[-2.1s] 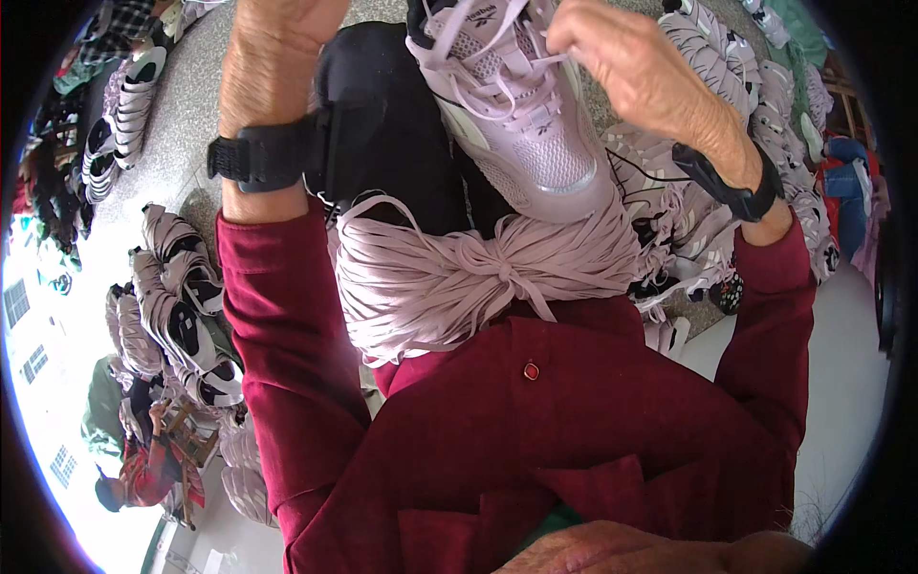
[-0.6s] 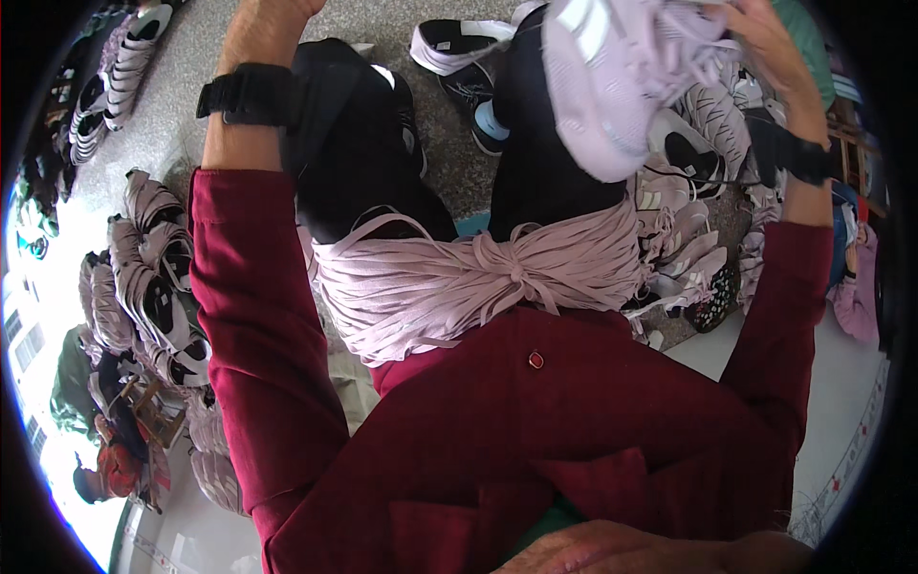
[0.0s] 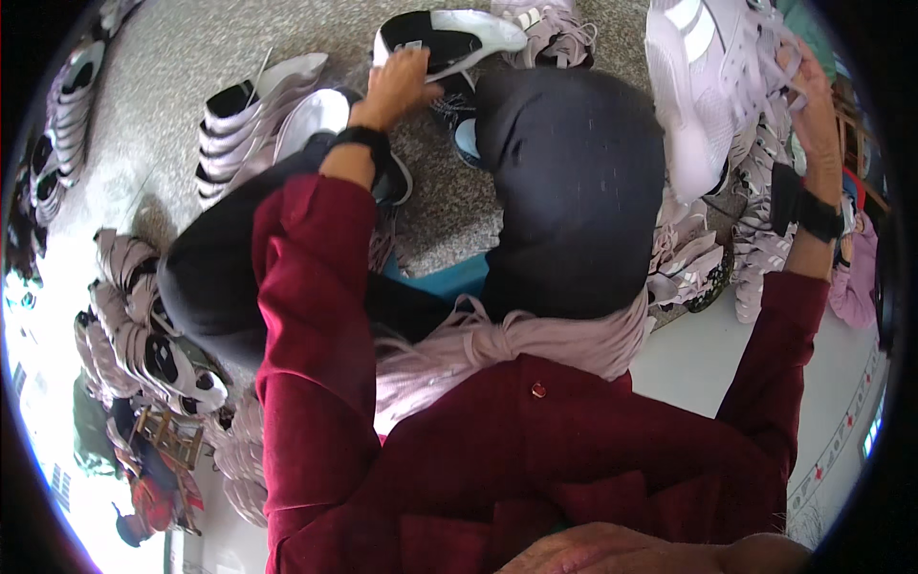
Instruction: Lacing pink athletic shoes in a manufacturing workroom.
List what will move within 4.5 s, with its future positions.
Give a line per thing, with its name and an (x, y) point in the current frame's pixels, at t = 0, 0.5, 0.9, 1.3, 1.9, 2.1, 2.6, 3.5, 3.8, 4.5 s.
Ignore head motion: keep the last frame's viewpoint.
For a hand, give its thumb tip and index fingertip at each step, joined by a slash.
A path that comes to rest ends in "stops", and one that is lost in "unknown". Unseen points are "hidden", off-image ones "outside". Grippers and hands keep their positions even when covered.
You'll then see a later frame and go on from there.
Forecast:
pink shoe upper with laces: (706, 79) (631, 65) (454, 17) (542, 15) stops
pink shoe upper with black lining: (448, 40) (346, 27) (216, 76) (220, 193) (384, 183) (501, 137) (550, 252) (589, 278) (586, 302) (556, 352)
left hand: (429, 87)/(419, 58) outside (121, 26)/(140, 16) (62, 116)/(111, 82) unknown
right hand: (777, 52)/(765, 28) (693, 45)/(685, 36) outside outside outside (647, 92)/(613, 69) (560, 275)/(562, 259) (568, 265)/(571, 252) (582, 252)/(585, 244) (558, 318)/(565, 306)

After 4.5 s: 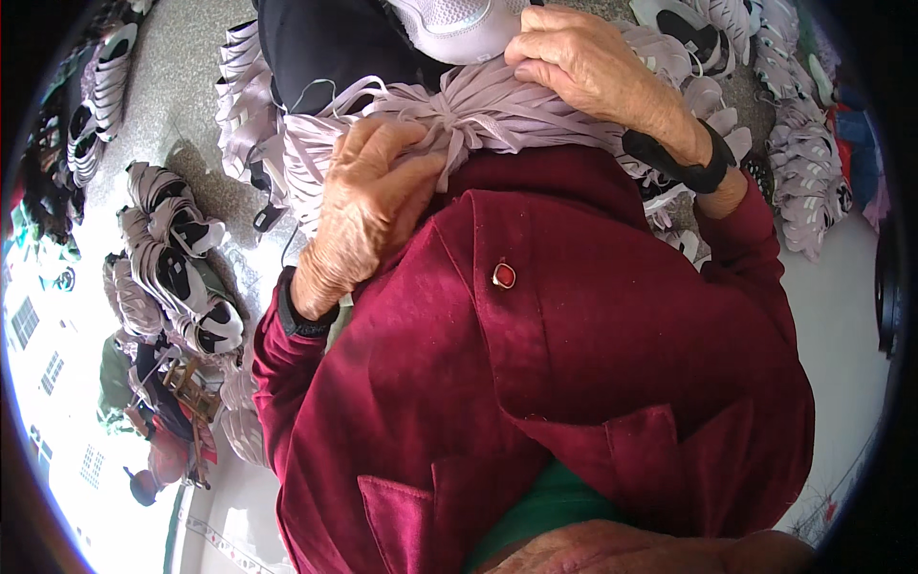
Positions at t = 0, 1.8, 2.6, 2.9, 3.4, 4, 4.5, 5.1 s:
pink shoe upper with black lining: (459, 22) outside outside outside outside outside outside outside
single flat pink shoelace: hidden outside outside hidden outside outside (559, 41) (530, 38)
left hand: (427, 179)/(437, 155) (541, 43)/(537, 70) (480, 11)/(506, 47) outside (431, 26)/(433, 43) outside outside outside

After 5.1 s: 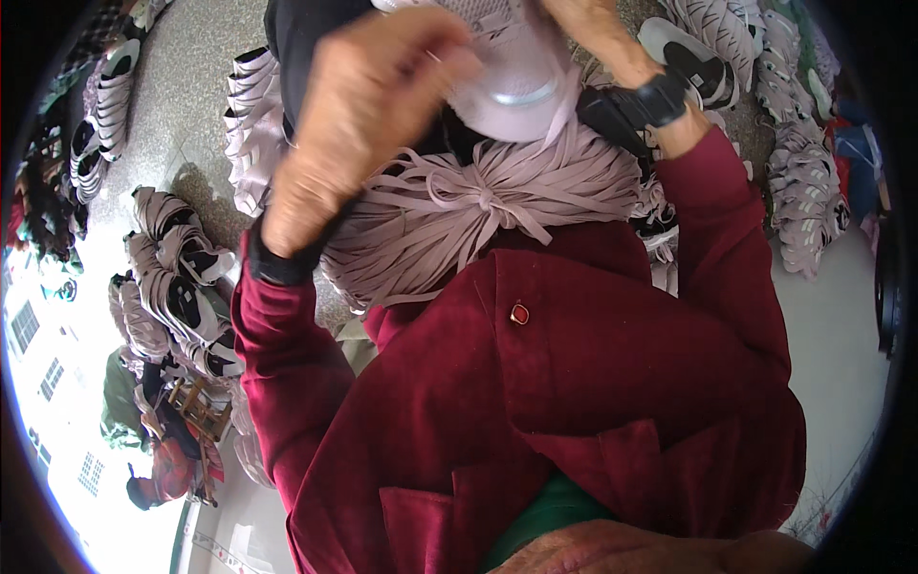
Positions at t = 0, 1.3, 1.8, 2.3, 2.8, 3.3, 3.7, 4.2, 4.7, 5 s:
pink shoe upper with black lining: (509, 57) (506, 56) (513, 47) (511, 39) (525, 41) (528, 27) (536, 20) (548, 14) stops
single flat pink shoelace: (556, 108) (505, 38) (506, 41) (513, 25) (515, 29) (512, 31) (511, 32) (517, 35) (513, 34) (510, 33)
left hand: (471, 69)/(466, 36) (500, 84)/(482, 46) (493, 52)/(492, 49) (477, 35)/(485, 23) (490, 54)/(494, 33) (485, 55)/(492, 33) (480, 55)/(487, 34) (492, 59)/(489, 42) (484, 61)/(492, 41) (478, 58)/(485, 36)
right hand: outside (519, 27)/(522, 28) (520, 37)/(531, 30) (542, 19)/(551, 14) (511, 23)/(525, 12) (524, 27)/(544, 21) (514, 25)/(535, 18) (518, 24)/(534, 21) stops

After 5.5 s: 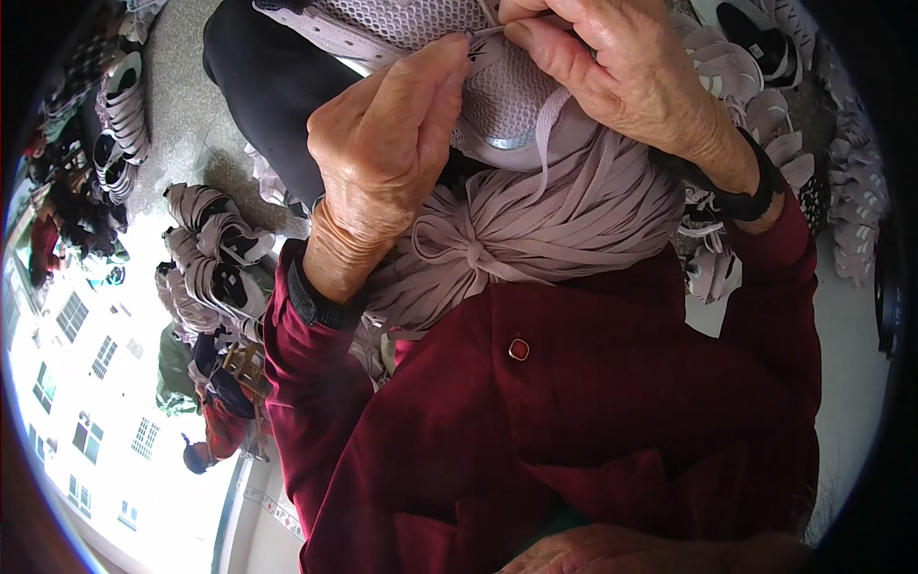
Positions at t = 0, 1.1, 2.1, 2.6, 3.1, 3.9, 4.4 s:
pink shoe upper with black lining: (485, 63) (493, 74) (491, 65) (470, 52) (477, 41) (470, 43) (458, 16)
single flat pink shoelace: (488, 32) (474, 41) (464, 30) (340, 96) (436, 44) (354, 77) (361, 75)
left hand: (459, 70)/(461, 40) (457, 62)/(447, 38) (431, 54)/(421, 38) (193, 274)/(194, 269) (379, 79)/(351, 56) (223, 193)/(240, 194) (201, 260)/(214, 264)
right hand: (491, 31)/(515, 26) (469, 26)/(513, 22) (484, 26)/(480, 5) (474, 30)/(477, 1) (507, 13)/outside (488, 12)/(483, 8) outside

